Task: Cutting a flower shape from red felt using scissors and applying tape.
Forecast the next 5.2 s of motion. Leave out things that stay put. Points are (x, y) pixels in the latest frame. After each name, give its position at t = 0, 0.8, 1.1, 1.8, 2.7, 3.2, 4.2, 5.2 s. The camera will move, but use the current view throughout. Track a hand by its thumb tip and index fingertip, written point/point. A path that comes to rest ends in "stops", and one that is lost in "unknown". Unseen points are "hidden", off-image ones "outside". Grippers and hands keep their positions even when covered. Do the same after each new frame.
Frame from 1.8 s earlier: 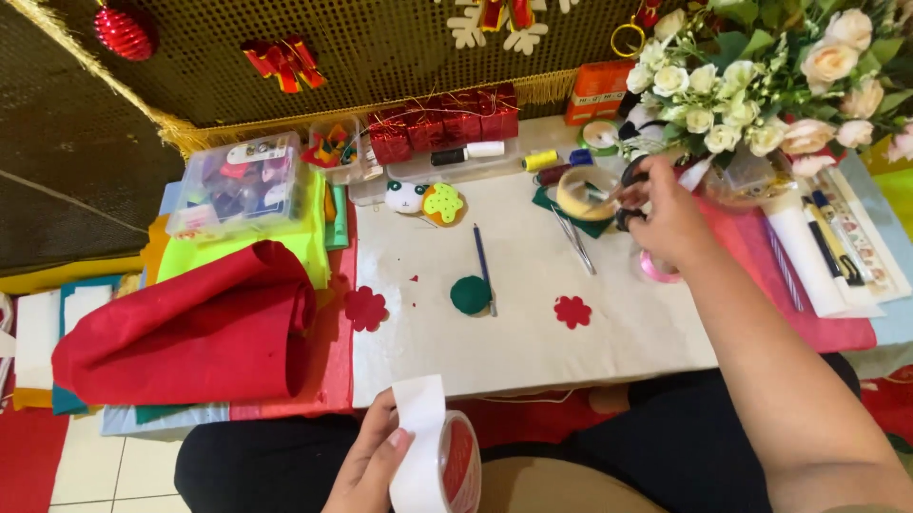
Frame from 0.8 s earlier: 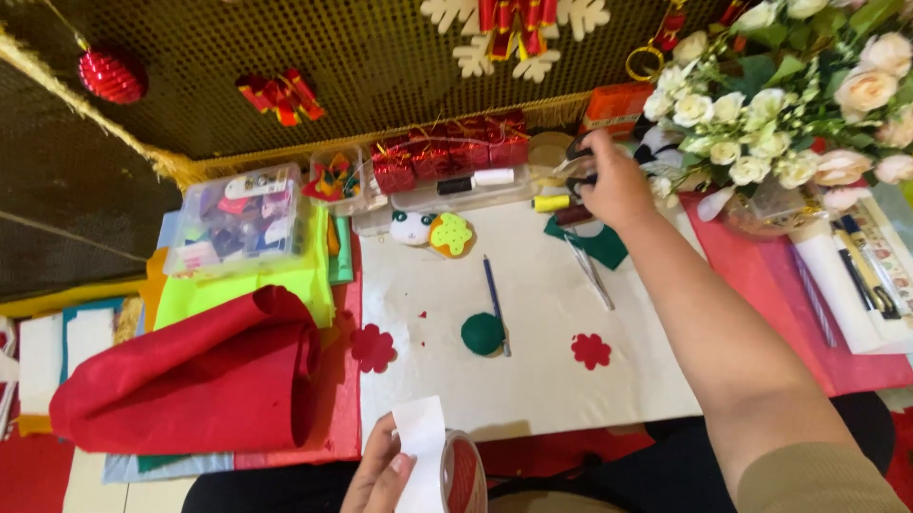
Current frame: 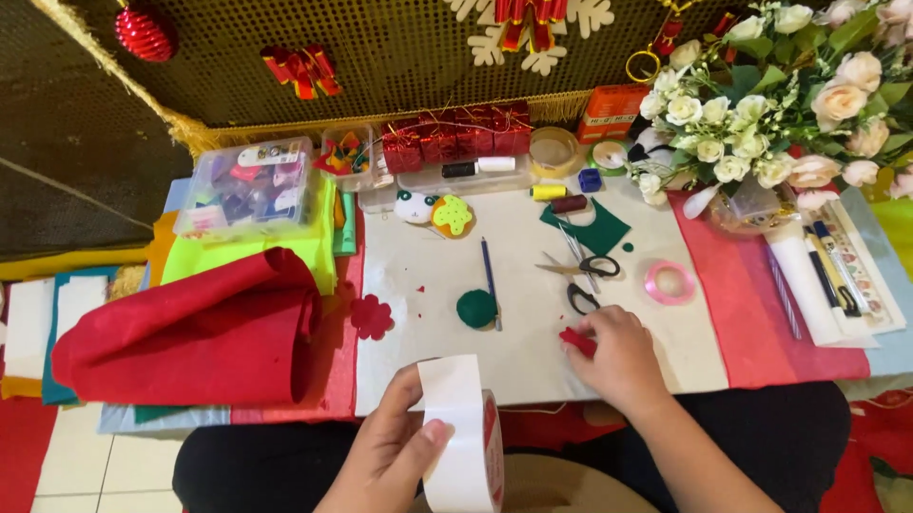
wide white tape roll: (465, 445) outside outside (612, 428) (606, 489) (572, 446) (539, 419) (529, 403)
red felt flower: (578, 342) (587, 393) (574, 394) hidden hidden outside outside outside
left hand: (444, 420)/(452, 371) outside/(516, 487) outside outside outside/(544, 484) outside/(553, 487) outside/(543, 451) outside/(533, 441)
right hand: (567, 346)/(578, 335) (596, 381)/(594, 371) (586, 394)/(571, 391) (653, 476)/(617, 439) outside (658, 506)/(626, 444) outside outside

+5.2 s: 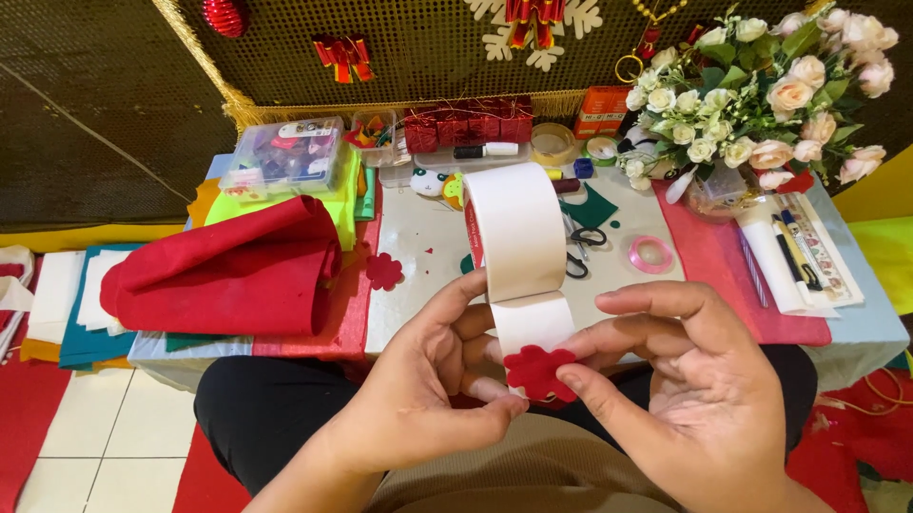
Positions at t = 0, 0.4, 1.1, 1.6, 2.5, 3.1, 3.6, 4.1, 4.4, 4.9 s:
black-handled scissors: (579, 248) (579, 248) (579, 248) (579, 248) (579, 248) (579, 248) (579, 248) (573, 243) (597, 251) (613, 356)
wide white tape roll: (515, 231) (515, 231) (515, 232) (518, 234) (505, 232) (517, 232) (497, 231) (497, 241) (507, 244) (538, 260)
red felt flower: (539, 372) (539, 370) (538, 368) (544, 363) (540, 358) (546, 365) (527, 358) (505, 369) (506, 371) (525, 397)
left hand: (523, 402)/(518, 270) (522, 402)/(518, 272) (520, 403)/(519, 272) (526, 403)/(522, 272) (517, 359)/(510, 270) (531, 360)/(519, 279) (513, 349)/(499, 273) (500, 363)/(488, 286) (505, 371)/(497, 294) (524, 398)/(516, 308)
right hand: (564, 375)/(608, 306) (563, 372)/(605, 309) (557, 372)/(604, 307) (556, 364)/(611, 312) (549, 379)/(596, 301) (563, 358)/(597, 302) (594, 241)/(611, 224) (576, 264)/(591, 245) (588, 288)/(612, 263) (639, 433)/(620, 357)

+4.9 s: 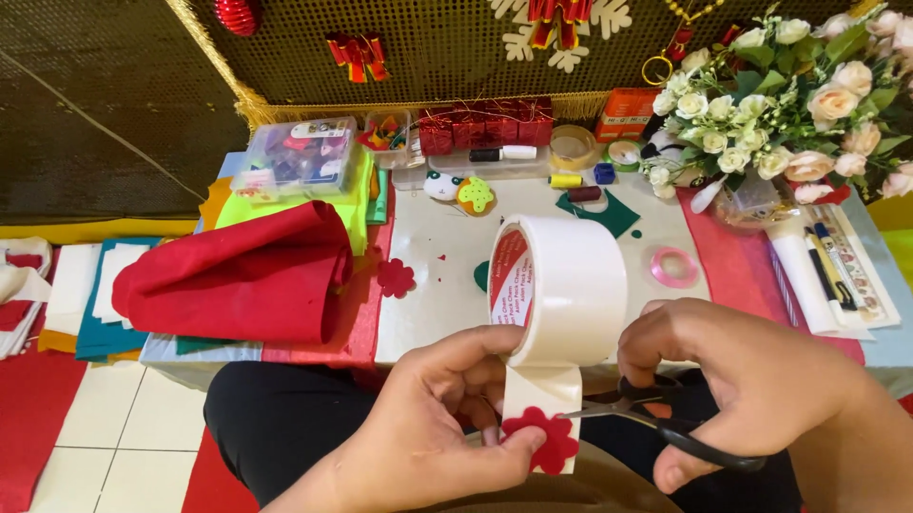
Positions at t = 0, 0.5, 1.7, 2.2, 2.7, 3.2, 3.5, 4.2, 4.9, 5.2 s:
black-handled scissors: (642, 412) (655, 436) (654, 434) (651, 438) (643, 450) (631, 442) (679, 414) (611, 320) (602, 165) (570, 122)
wide white tape roll: (558, 289) (573, 297) (571, 297) (571, 298) (578, 300) (573, 300) (554, 298) (556, 308) (595, 155) (576, 128)
red felt flower: (541, 439) (550, 455) (547, 462) (548, 462) (556, 469) (552, 465) (535, 452) (549, 435) (468, 352) (431, 340)
left hand: (540, 441)/(532, 339) (547, 457)/(538, 351) (550, 464)/(541, 349) (551, 464)/(545, 354) (559, 466)/(552, 359) (556, 463)/(553, 354) (541, 444)/(552, 349) (547, 424)/(563, 343) (460, 340)/(453, 281) (419, 330)/(411, 288)
right hand: (662, 477)/(640, 388) (656, 489)/(666, 405) (662, 490)/(666, 415) (682, 491)/(651, 388) (647, 503)/(642, 429) (624, 482)/(659, 397) (705, 458)/(665, 404) (544, 352)/(608, 300) (616, 199)/(612, 152) (591, 158)/(578, 133)

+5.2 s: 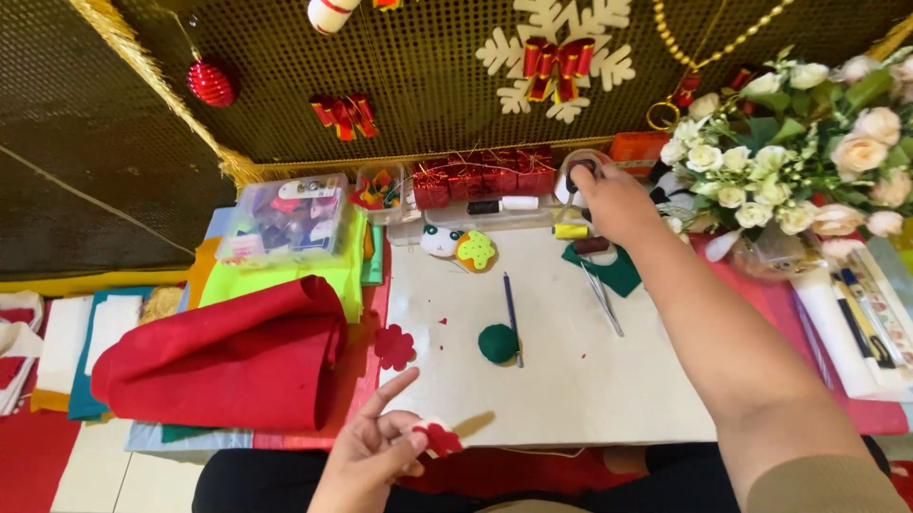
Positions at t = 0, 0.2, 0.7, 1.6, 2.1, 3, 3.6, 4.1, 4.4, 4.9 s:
black-handled scissors: (578, 185) (581, 188) (626, 429) outside outside outside outside outside outside outside
red felt flower: (438, 439) (422, 409) (526, 469) outside outside outside outside outside stops
left hand: (425, 433)/(414, 373) (408, 404)/(394, 352) (522, 468)/(474, 356) outside outside outside outside outside outside outside
right hand: (599, 208)/(584, 183) (605, 199)/(587, 180) (549, 456)/(589, 399) outside outside outside outside outside outside outside

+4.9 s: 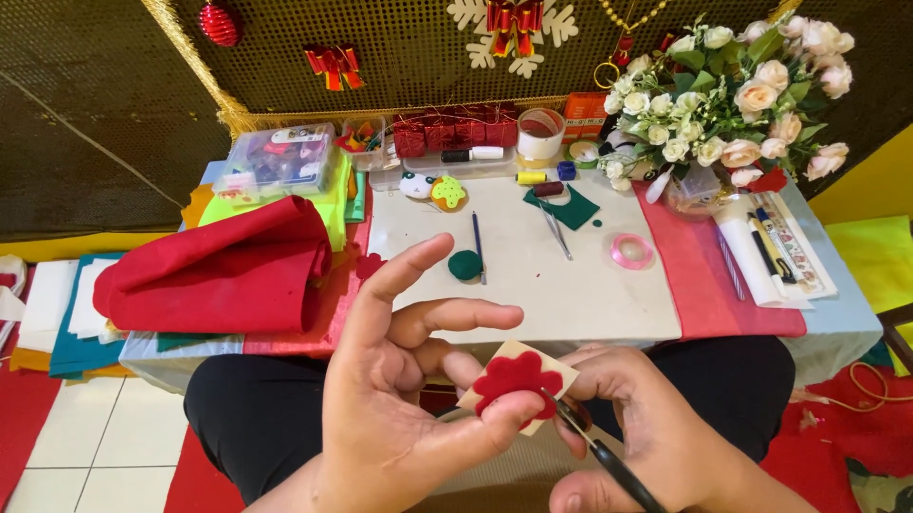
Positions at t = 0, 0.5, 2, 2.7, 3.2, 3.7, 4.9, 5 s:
black-handled scissors: (593, 445) (635, 407) (595, 416) (686, 389) (601, 425) (587, 434) (586, 416) (586, 415)
red felt flower: (516, 386) (505, 388) (503, 360) (558, 372) (528, 366) (520, 376) (509, 380) (508, 379)
left hand: (537, 402)/(450, 244) (494, 394)/(416, 266) (492, 366)/(482, 339) (529, 407)/(555, 368) (530, 389)/(517, 330) (536, 388)/(471, 300) (525, 381)/(471, 289) (524, 382)/(472, 288)
right hand: (559, 504)/(577, 439) (614, 477)/(568, 335) (543, 471)/(516, 373) (583, 391)/(645, 349) (544, 457)/(545, 411) (536, 477)/(514, 399) (533, 464)/(596, 439) (536, 469)/(601, 438)

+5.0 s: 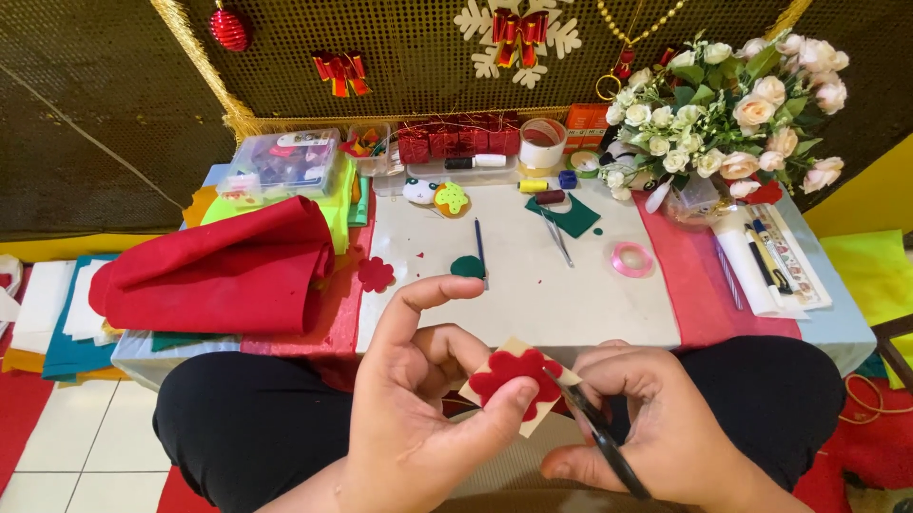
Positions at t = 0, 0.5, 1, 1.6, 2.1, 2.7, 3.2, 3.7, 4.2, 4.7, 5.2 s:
black-handled scissors: (591, 419) (604, 431) (609, 439) (605, 435) (603, 431) (602, 431) (601, 428) (598, 423) (592, 419) stops
red felt flower: (515, 380) (525, 378) (525, 379) (527, 381) (523, 379) (523, 385) (521, 385) (526, 390) stops
left hand: (532, 383)/(481, 290) (538, 380)/(495, 291) (541, 383)/(495, 289) (543, 385)/(499, 291) (541, 379)/(497, 295) (542, 387)/(506, 300) (542, 383)/(503, 299) (540, 387)/(506, 287) (546, 376)/(503, 276) (547, 373)/(506, 280) (544, 375)/(497, 283)
right hand: (541, 471)/(605, 442) (565, 482)/(610, 441) (579, 493)/(614, 452) (568, 483)/(606, 448) (559, 480)/(613, 442) (568, 489)/(608, 448) (563, 479)/(613, 439) (564, 476)/(611, 441) (557, 478)/(607, 436) (555, 468)/(577, 434) (550, 466)/(604, 437)

